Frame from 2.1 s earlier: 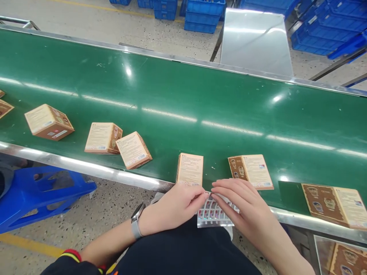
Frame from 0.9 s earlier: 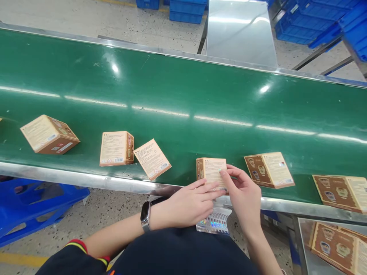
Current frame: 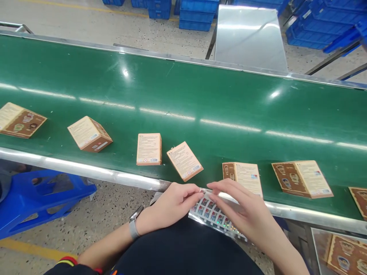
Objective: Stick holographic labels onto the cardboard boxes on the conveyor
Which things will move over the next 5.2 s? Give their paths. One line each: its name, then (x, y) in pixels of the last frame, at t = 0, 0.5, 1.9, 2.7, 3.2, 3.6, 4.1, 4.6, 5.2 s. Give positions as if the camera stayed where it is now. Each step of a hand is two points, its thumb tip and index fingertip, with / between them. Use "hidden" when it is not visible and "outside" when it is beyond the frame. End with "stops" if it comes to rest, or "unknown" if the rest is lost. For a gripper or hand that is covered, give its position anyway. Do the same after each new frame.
holographic label sheet: (215, 214) (207, 209) (230, 205) (212, 206) (226, 204) (224, 206) (229, 208) (224, 194) (235, 196)
left hand: (202, 194)/(193, 207) (200, 197)/(194, 207) (205, 174)/(199, 189) (217, 195)/(210, 197) (221, 194)/(216, 197) (226, 193)/(215, 198) (244, 200)/(232, 201) (247, 196)/(241, 196) (261, 195)/(255, 197)
right hand: (212, 193)/(207, 189) (214, 193)/(208, 196) (248, 198)/(244, 178) (224, 197)/(217, 190) (238, 195)/(231, 195) (241, 194)/(232, 194) (274, 166)/(266, 167) (282, 162)/(272, 162) (288, 163)/(294, 166)

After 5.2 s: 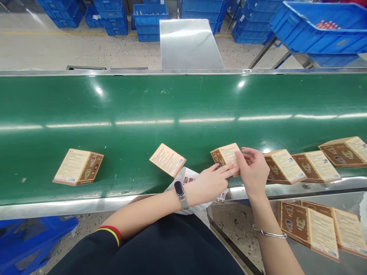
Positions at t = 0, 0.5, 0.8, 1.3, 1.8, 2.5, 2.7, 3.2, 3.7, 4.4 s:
holographic label sheet: (204, 191) (221, 204) (198, 199) (196, 198) (194, 193) (203, 184) (206, 183) (224, 198) (187, 201) (191, 200)
left hand: (223, 184)/(220, 187) (229, 193)/(223, 198) (199, 196)/(194, 193) (197, 190)/(194, 196) (193, 182)/(193, 192) (216, 179)/(211, 180) (217, 177)/(214, 180) (222, 187)/(215, 193) (183, 194)/(183, 199) (190, 195)/(186, 197)
right hand: (236, 150)/(243, 150) (224, 194)/(221, 181) (204, 191)/(203, 182) (202, 193)/(201, 186) (218, 180)/(215, 184) (224, 145)/(224, 147) (227, 145)/(231, 145) (231, 173)/(227, 166) (194, 192)/(189, 187) (209, 156)/(208, 159)

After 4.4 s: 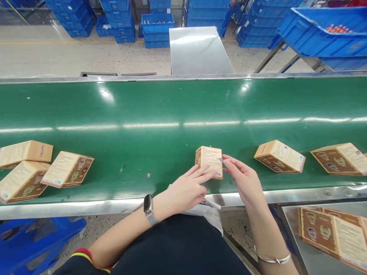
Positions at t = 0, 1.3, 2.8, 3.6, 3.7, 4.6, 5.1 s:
holographic label sheet: (205, 204) (225, 196) (180, 203) (173, 201) (175, 197) (195, 205) (203, 204)
left hand: (204, 199)/(200, 201) (226, 189)/(224, 192) (177, 196)/(175, 201) (171, 193)/(168, 200) (169, 193)/(166, 199) (191, 200)/(184, 205) (204, 201)/(198, 204)
right hand: (224, 160)/(222, 163) (252, 153)/(251, 152) (186, 194)/(186, 199) (186, 193)/(184, 199) (190, 183)/(188, 181) (191, 153)/(196, 158) (216, 147)/(218, 147)

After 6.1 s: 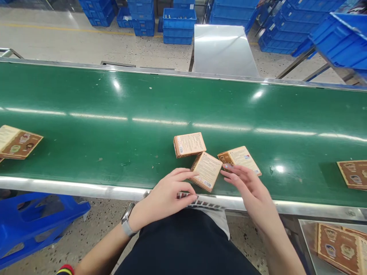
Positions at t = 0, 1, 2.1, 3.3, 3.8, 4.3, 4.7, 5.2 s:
holographic label sheet: (202, 203) (224, 209) (205, 205) (218, 210) (226, 211) (253, 211) (310, 260) outside
brown and cream cardboard box: (206, 171) (224, 172) (294, 171) stops
brown and cream cardboard box: (189, 145) (189, 145) (191, 168) (220, 172) (229, 172) outside stops
left hand: (195, 197)/(195, 205) (219, 203)/(213, 209) (197, 205)/(197, 205) (212, 204)/(208, 207) (221, 203)/(216, 207) (243, 207)/(243, 212) (302, 241)/(290, 248) (330, 262)/(316, 266)
right hand: (230, 173)/(228, 169) (235, 164)/(233, 167) (199, 166)/(194, 148) (228, 162)/(226, 168) (236, 162)/(240, 165) (261, 207)/(254, 192) (335, 253)/(321, 240) outside

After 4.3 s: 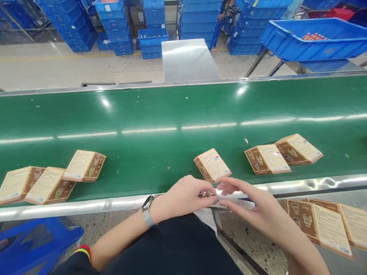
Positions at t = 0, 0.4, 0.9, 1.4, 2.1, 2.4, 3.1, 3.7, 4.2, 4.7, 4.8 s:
holographic label sheet: (221, 200) (267, 233) (307, 258) (301, 263) (295, 269) (287, 258) (244, 205) (199, 192) (209, 201) stops
brown and cream cardboard box: (347, 222) (347, 222) (347, 222) (347, 222) (336, 211) (335, 210) (306, 152) (320, 141) stops
left hand: (214, 199)/(216, 203) (261, 219)/(254, 227) (291, 234)/(282, 240) (279, 235)/(280, 245) (279, 240)/(273, 246) (270, 232)/(267, 239) (225, 197)/(228, 200) (195, 186)/(196, 194) (191, 194)/(194, 198) (199, 190)/(195, 192) (202, 191)/(197, 191)
right hand: (224, 194)/(220, 182) (283, 222)/(272, 214) outside (359, 216)/(342, 217) (349, 207)/(350, 207) (335, 203)/(341, 201) (292, 145)/(298, 141) (205, 180)/(196, 182) (212, 167)/(211, 172) (204, 151)/(204, 157) (207, 151)/(206, 157)

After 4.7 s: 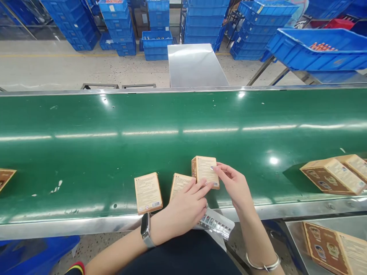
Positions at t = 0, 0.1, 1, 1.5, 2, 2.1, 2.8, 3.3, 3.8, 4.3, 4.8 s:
holographic label sheet: (216, 224) (217, 225) (232, 263) (212, 225) (200, 223) (201, 222) (215, 226) (228, 227) (209, 213) (192, 211) (225, 232)
brown and cream cardboard box: (181, 187) (181, 187) (207, 191) (196, 177) (196, 177) (196, 177) (214, 172) (227, 172) (246, 180) stops
left hand: (207, 208)/(202, 209) (210, 210)/(205, 208) (213, 253)/(213, 257) (195, 219)/(194, 221) (196, 210)/(186, 227) (194, 207)/(184, 224) (214, 205)/(211, 210) (226, 211)/(222, 221) (185, 200)/(181, 214) (189, 202)/(184, 216) (215, 219)/(217, 228)
right hand: (214, 165)/(212, 170) (216, 164)/(214, 169) (222, 204)/(218, 194) (225, 182)/(219, 178) (207, 212)/(200, 214) (210, 207)/(205, 212) (214, 162)/(213, 164) (229, 158)/(230, 147) (199, 182)/(188, 159) (192, 196)/(185, 201) (227, 166)/(223, 168)

